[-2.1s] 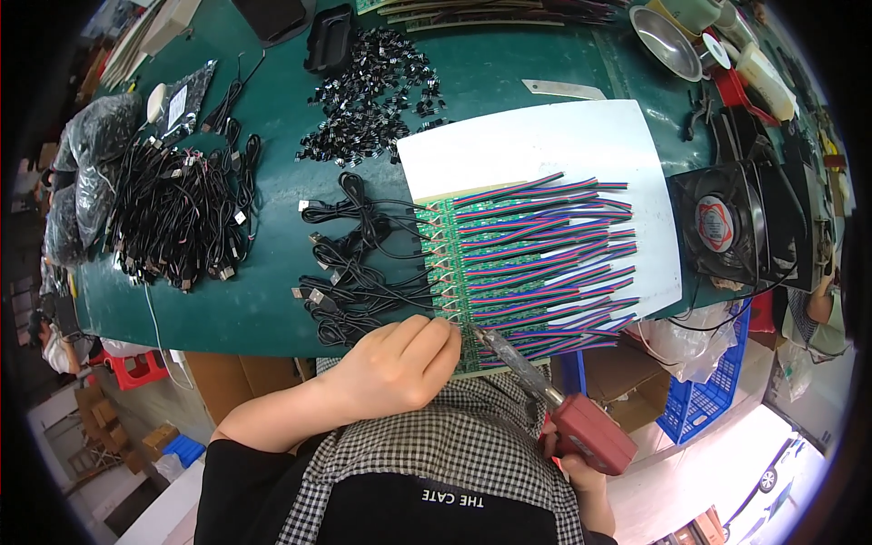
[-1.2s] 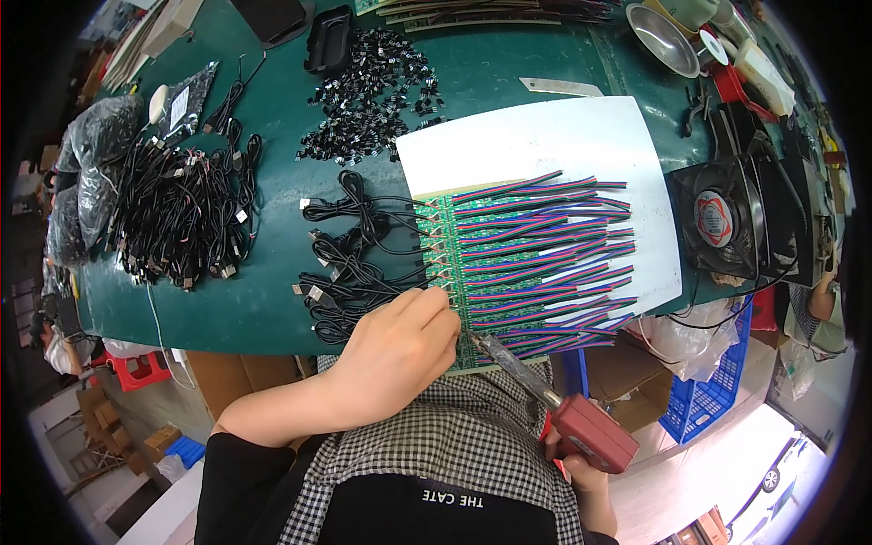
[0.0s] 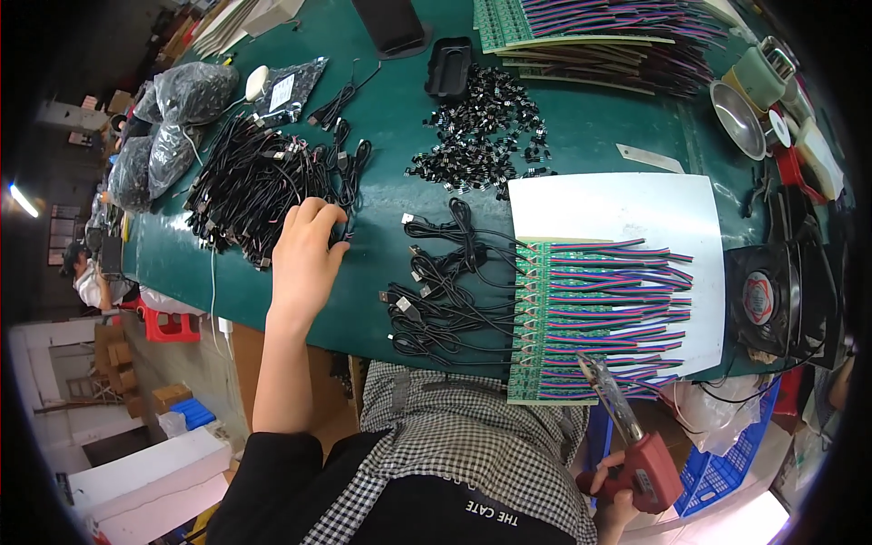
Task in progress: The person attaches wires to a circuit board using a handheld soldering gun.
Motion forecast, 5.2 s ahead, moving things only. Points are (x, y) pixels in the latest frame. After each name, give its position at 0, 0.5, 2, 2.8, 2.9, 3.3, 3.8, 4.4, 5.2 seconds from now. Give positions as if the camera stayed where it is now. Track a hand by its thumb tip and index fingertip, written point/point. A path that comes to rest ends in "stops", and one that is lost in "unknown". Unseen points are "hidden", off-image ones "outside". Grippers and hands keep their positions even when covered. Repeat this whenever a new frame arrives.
red soldering gun: (646, 456) (636, 465) (604, 468) (612, 469) (612, 469) (610, 471) (600, 473) (617, 472) (622, 475)
black USB cable: (353, 174) (444, 321) (465, 314) (466, 317) (466, 317) (467, 317) (468, 318) (469, 318) (482, 306)
left hand: (340, 239)/(342, 218) (476, 368)/(492, 358) (495, 379)/(513, 370) (495, 380)/(516, 370) (494, 380)/(514, 369) (495, 383)/(512, 374) (501, 383)/(511, 377) (500, 382)/(512, 377) (465, 337)/(465, 332)
right hand: (627, 498)/(624, 452) (611, 506)/(616, 450) (576, 503)/(593, 450) (585, 506)/(598, 446) (584, 506)/(598, 447) (586, 509)/(597, 450) (569, 506)/(591, 453) (591, 511)/(599, 452) (596, 514)/(606, 452)

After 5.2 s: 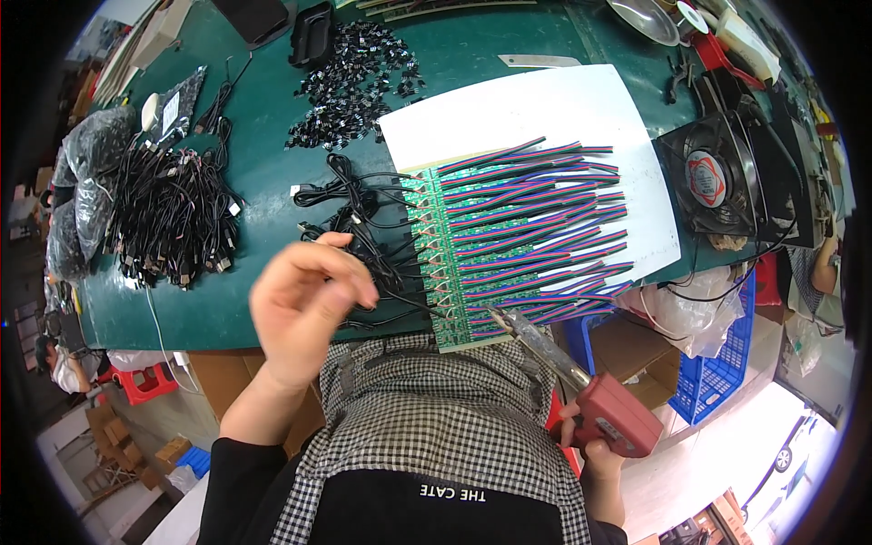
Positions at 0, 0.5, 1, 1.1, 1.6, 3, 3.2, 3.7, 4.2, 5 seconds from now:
red soldering gun: (605, 402) (602, 403) (599, 404) (598, 403) (593, 407) (577, 406) (582, 407) (588, 407) (578, 406) (588, 404)
black USB cable: (362, 252) (358, 251) (359, 245) (358, 246) (357, 242) (364, 229) stops
left hand: (361, 292)/(358, 287) (432, 346)/(444, 331) (417, 346)/(426, 336) (416, 347)/(426, 337) (426, 341)/(442, 328) (422, 333)/(442, 321) (422, 333)/(442, 320) (423, 337)/(433, 327) (426, 334)/(437, 321) (425, 334)/(438, 320)
right hand: (587, 452)/(581, 381) (586, 454)/(577, 384) (584, 454)/(574, 383) (581, 454)/(573, 383) (575, 457)/(571, 384) (546, 448)/(562, 386) (560, 453)/(566, 385) (569, 455)/(571, 384) (562, 455)/(563, 385) (569, 452)/(568, 381)

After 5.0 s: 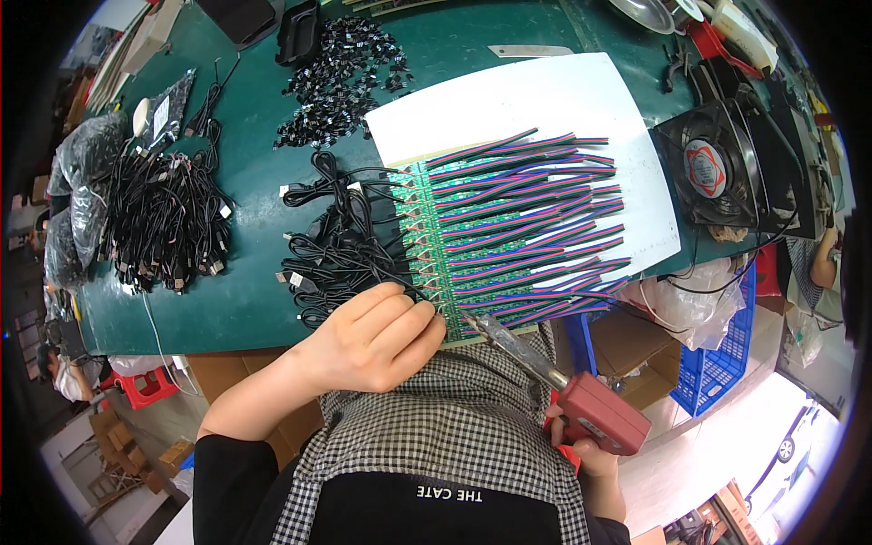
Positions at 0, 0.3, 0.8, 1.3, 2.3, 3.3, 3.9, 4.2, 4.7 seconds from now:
red soldering gun: (587, 401) (589, 399) (590, 401) (581, 405) (627, 385) (631, 384) (578, 336) (578, 334) (580, 326)
black USB cable: (354, 226) (354, 225) (355, 226) (359, 228) (379, 224) (361, 227) stops
black USB cable: (211, 136) (211, 136) (211, 136) (211, 136) (211, 136) hidden (498, 385) (501, 383) (391, 346)
left hand: (419, 333)/(431, 319) (416, 333)/(429, 319) (419, 337)/(429, 321) (429, 334)/(439, 323) (432, 347)/(437, 328) (279, 228)/(287, 207) (495, 398)/(496, 385) (497, 396)/(494, 381) (496, 385)/(489, 381)
right hand: (568, 451)/(567, 377) (571, 451)/(571, 375) (574, 452)/(570, 376) (564, 456)/(564, 384) (620, 437)/(599, 384) (618, 438)/(612, 366) (512, 389)/(533, 340) (511, 387)/(532, 337) (508, 380)/(529, 338)

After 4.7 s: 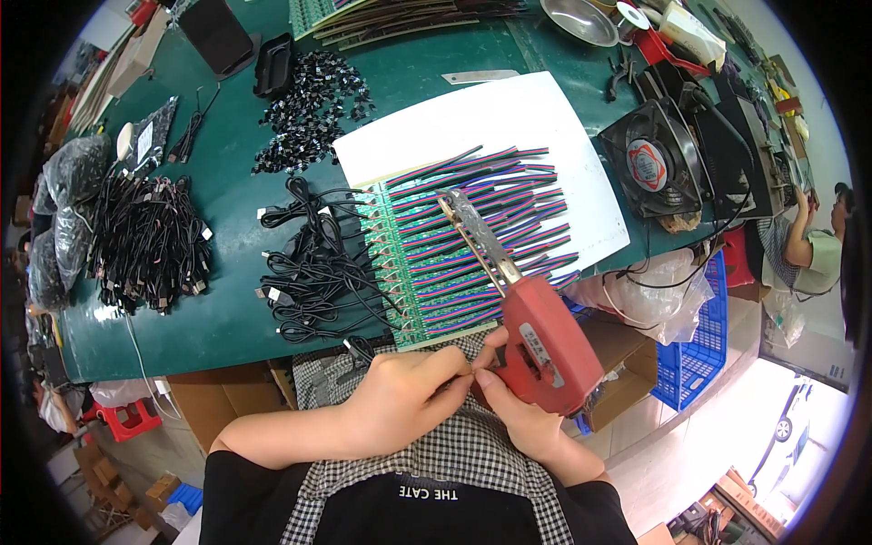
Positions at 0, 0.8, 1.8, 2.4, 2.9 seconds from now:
red soldering gun: (535, 319) (571, 408) (555, 405) (548, 406) (590, 404)
black USB cable: (362, 354) (397, 353) (402, 351) stops
left hand: (462, 380)/(455, 377) (407, 345)/(401, 339) (409, 342)/(400, 339) (407, 343)/(399, 340) (415, 339)/(409, 335)
right hand: (473, 375)/(488, 334) (538, 447)/(537, 410) (527, 449)/(530, 395) (522, 447)/(529, 391) (577, 443)/(555, 396)

